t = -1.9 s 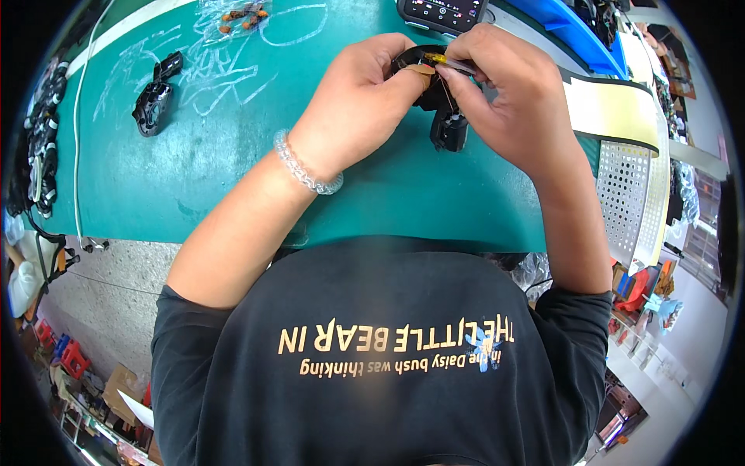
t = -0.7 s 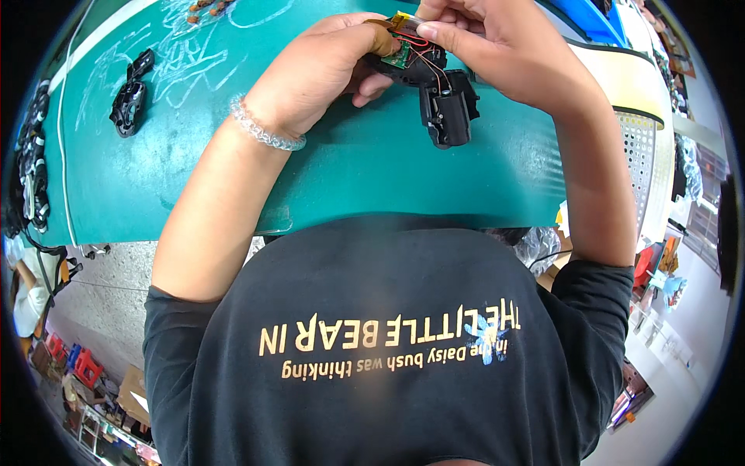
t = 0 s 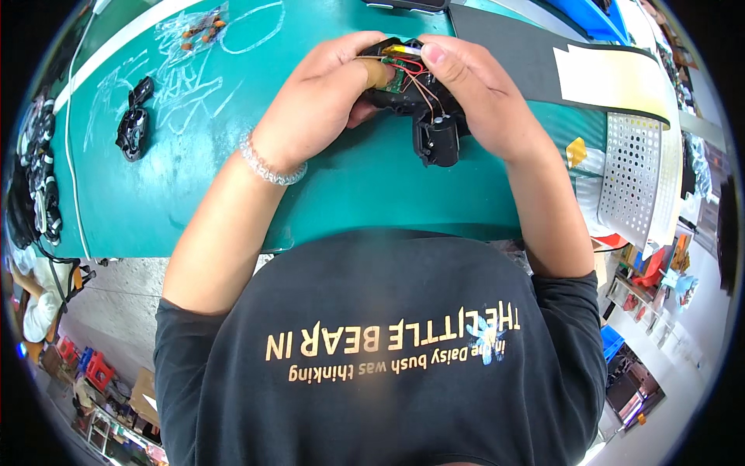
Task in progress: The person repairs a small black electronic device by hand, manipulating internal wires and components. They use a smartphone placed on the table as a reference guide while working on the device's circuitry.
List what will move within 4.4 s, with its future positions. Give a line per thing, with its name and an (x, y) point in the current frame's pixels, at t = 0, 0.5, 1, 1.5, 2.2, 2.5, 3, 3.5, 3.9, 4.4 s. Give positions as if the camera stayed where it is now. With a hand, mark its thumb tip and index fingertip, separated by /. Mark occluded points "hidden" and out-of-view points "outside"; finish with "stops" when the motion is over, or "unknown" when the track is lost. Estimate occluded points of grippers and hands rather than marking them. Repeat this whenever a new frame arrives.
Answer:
black plastic device with wires and battery: (417, 93) (403, 89) (406, 88) (405, 91) (411, 97) (413, 98) (413, 94) (409, 80) (421, 94) (413, 99)
left hand: (388, 68)/(406, 67) (377, 57)/(392, 56) (384, 64)/(382, 43) (382, 62)/(391, 40) (382, 62)/(402, 39) (373, 60)/(384, 42) (371, 52)/(375, 40) (382, 46)/(362, 18) (422, 72)/(415, 56) (414, 64)/(401, 54)
right hand: (424, 47)/(415, 72) (426, 56)/(422, 81) (412, 52)/(392, 69) (406, 56)/(376, 72) (415, 42)/(377, 59) (417, 42)/(380, 58) (413, 49)/(393, 60) (424, 49)/(404, 38) (413, 89)/(428, 49) (411, 91)/(430, 55)

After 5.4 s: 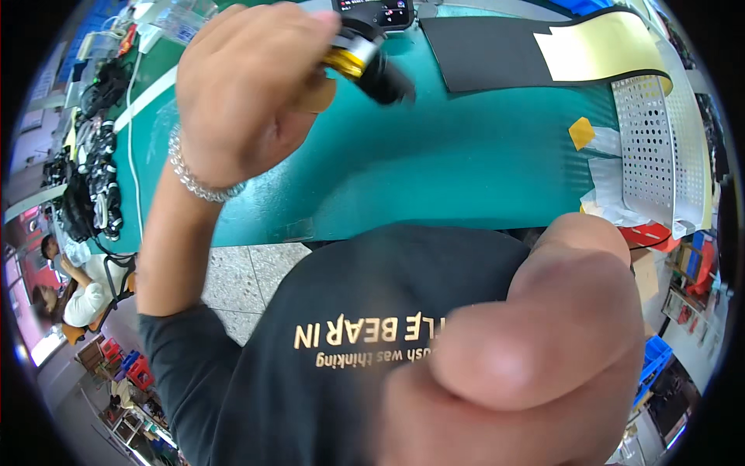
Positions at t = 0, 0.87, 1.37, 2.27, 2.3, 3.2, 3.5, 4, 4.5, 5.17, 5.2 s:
black plastic device with wires and battery: (363, 61) (515, 27) (603, 171) (686, 133) (686, 141) hidden hidden hidden hidden hidden hidden
black plastic device with wires and circuit board: hidden hidden hidden hidden hidden hidden hidden (413, 80) (421, 80) (387, 73) (383, 72)
left hand: (293, 50)/(319, 1) (393, 3)/outside (575, 185)/(607, 132) (658, 323)/(701, 264) (642, 413)/(696, 351) (474, 181)/(512, 154) (400, 92)/(410, 90) (377, 64)/(421, 66) (394, 89)/(396, 58) (417, 120)/(383, 39) (416, 119)/(384, 40)
right hand: (491, 390)/(503, 388) (611, 65)/(666, 59) (602, 174)/(613, 158) (682, 136)/(681, 125) (692, 130)/(690, 122) outside unknown

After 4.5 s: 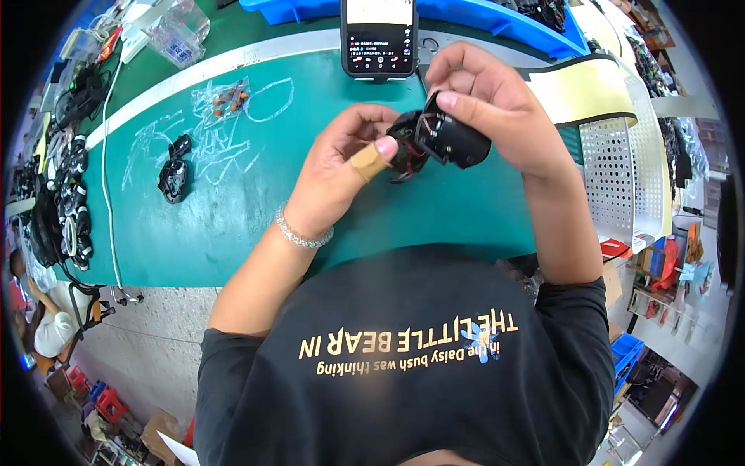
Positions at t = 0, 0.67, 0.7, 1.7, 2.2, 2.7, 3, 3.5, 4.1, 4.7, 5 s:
black plastic device with wires and circuit board: (425, 140) (394, 131) (390, 130) (368, 114) (378, 121) (376, 119) (376, 128) (368, 118) (369, 119) (374, 126) (381, 132)
left hand: (400, 147)/(396, 113) (417, 175)/(388, 94) (416, 174)/(390, 96) (364, 135)/(365, 94) (347, 118)/(391, 136) (385, 140)/(375, 103) (392, 148)/(377, 92) (367, 136)/(360, 85) (375, 132)/(357, 90) (381, 142)/(372, 99) (368, 135)/(374, 102)
right hand: (442, 99)/(433, 85) (429, 80)/(390, 89) (428, 80)/(387, 90) (443, 67)/(380, 86) (429, 72)/(398, 80) (405, 104)/(406, 77) (355, 143)/(358, 120) (398, 156)/(401, 142) (420, 132)/(420, 112) (418, 90)/(420, 73) (416, 106)/(412, 87)

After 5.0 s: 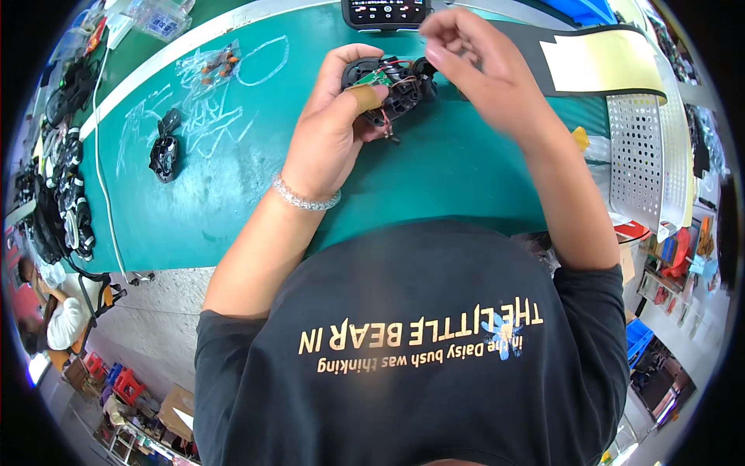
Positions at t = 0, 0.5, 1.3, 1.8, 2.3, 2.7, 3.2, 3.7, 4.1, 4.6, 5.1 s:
black plastic device with wires and circuit board: (390, 89) (393, 96) (424, 104) (363, 75) (383, 87) (391, 98) (393, 96) (402, 104) (391, 93) (394, 91) (399, 96)
left hand: (375, 91)/(381, 55) (369, 75)/(400, 63) (410, 119)/(417, 98) (358, 72)/(328, 30) (357, 73)/(358, 39) (369, 75)/(389, 62) (398, 95)/(400, 76) (391, 95)/(399, 83) (380, 84)/(395, 76) (387, 80)/(396, 80) (402, 88)/(406, 85)
right hand: (431, 59)/(426, 37) (433, 111)/(448, 65) (469, 108)/(479, 79) (435, 113)/(452, 68) (415, 97)/(426, 91) (423, 85)/(436, 86) (428, 67)/(422, 65) (379, 8)/outside outside outside outside

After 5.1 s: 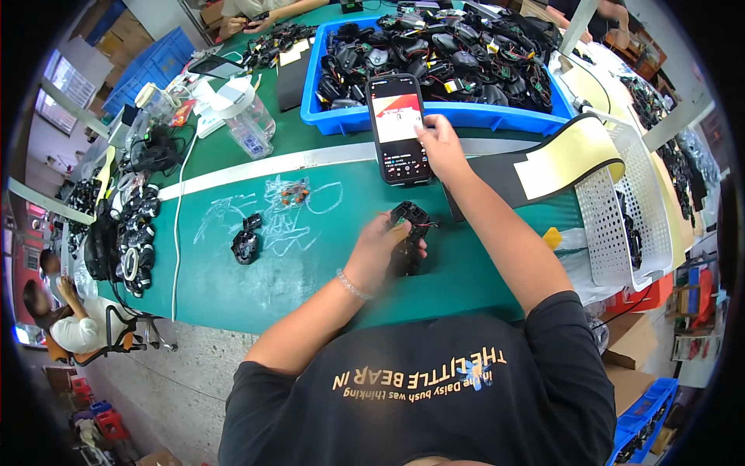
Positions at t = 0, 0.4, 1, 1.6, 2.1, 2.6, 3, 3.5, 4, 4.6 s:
left hand: (411, 223)/(415, 220) (410, 225)/(412, 221) (409, 225)/(407, 217) (406, 227)/(405, 221) (401, 220)/(397, 209) (403, 225)/(400, 211) (405, 227)/(402, 213) (404, 225)/(401, 211) (408, 227)/(405, 220) (414, 230)/(410, 214)
right hand: (416, 124)/(424, 116) (372, 461)/(361, 442) (506, 422)/(546, 405) (434, 221)/(437, 203) (438, 226)/(435, 213) (431, 223)/(437, 214) (434, 219)/(439, 208) (436, 219)/(433, 206) (432, 224)/(435, 222) (428, 224)/(433, 220)

